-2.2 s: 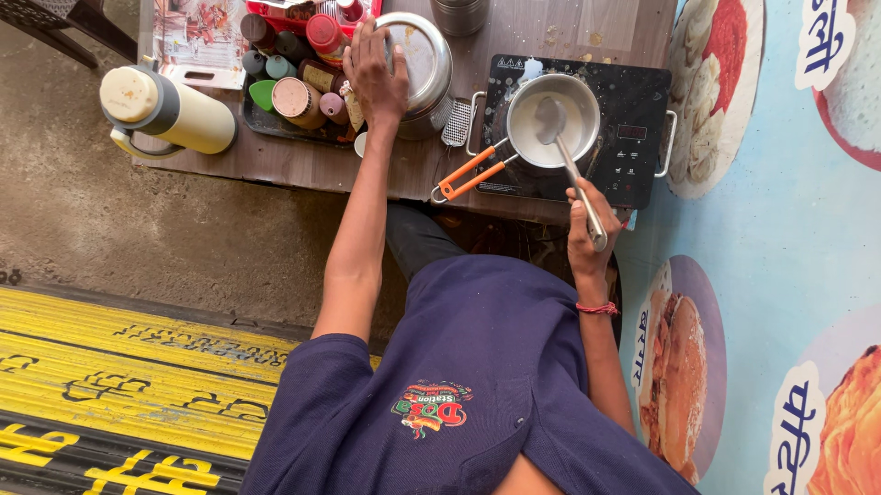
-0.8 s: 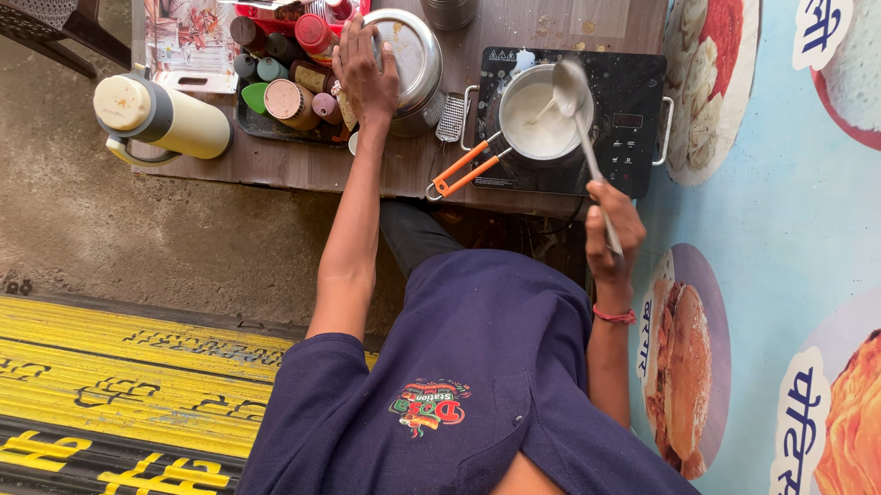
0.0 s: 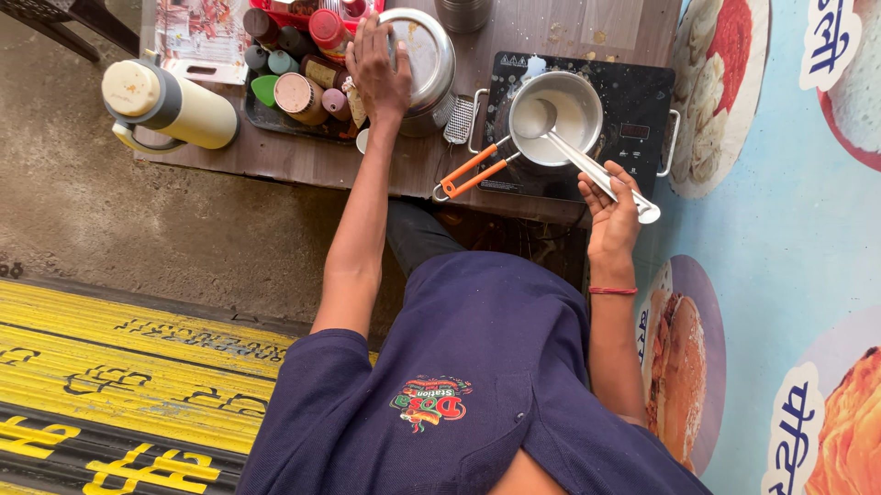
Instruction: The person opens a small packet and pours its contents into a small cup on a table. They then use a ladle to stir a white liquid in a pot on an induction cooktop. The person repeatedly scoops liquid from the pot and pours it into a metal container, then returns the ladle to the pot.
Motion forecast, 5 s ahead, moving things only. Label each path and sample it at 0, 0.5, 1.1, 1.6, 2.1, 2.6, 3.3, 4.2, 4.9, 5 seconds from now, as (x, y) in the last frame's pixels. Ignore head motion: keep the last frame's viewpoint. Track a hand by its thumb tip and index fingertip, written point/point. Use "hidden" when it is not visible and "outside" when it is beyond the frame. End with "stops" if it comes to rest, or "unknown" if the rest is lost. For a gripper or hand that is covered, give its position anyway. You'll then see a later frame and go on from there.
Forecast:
long steel ladle: (581, 161) (611, 158) (574, 165) (572, 160) (610, 163) (589, 159) (586, 158) (626, 158) (571, 167) (570, 166)
right hand: (615, 180)/(608, 164) (633, 215)/(633, 191) (582, 197)/(579, 175) (605, 184)/(599, 168) (638, 211)/(637, 188) (612, 198)/(610, 179) (606, 188)/(602, 171) (651, 215)/(651, 192) (571, 213)/(566, 193) (569, 213)/(563, 191)

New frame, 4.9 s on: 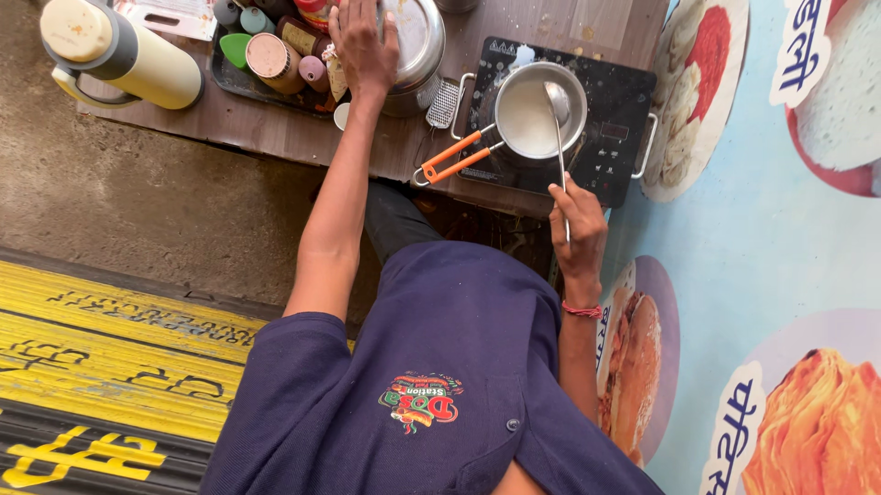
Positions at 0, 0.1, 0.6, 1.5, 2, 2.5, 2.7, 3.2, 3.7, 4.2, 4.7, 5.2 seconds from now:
long steel ladle: (562, 158) (561, 157) (566, 148) (624, 147) (573, 152) (562, 155) (577, 155) (615, 147) (550, 158) (570, 153) (579, 158) (648, 138)
right hand: (558, 205)/(555, 184) (556, 204)/(552, 182) (579, 175)/(575, 161) (636, 216)/(636, 199) (583, 185)/(580, 171) (598, 185)/(595, 176) (612, 197)/(611, 187) (627, 215)/(625, 199) (567, 190)/(567, 172) (595, 180)/(593, 168) (617, 201)/(615, 186) (664, 223)/(670, 202)

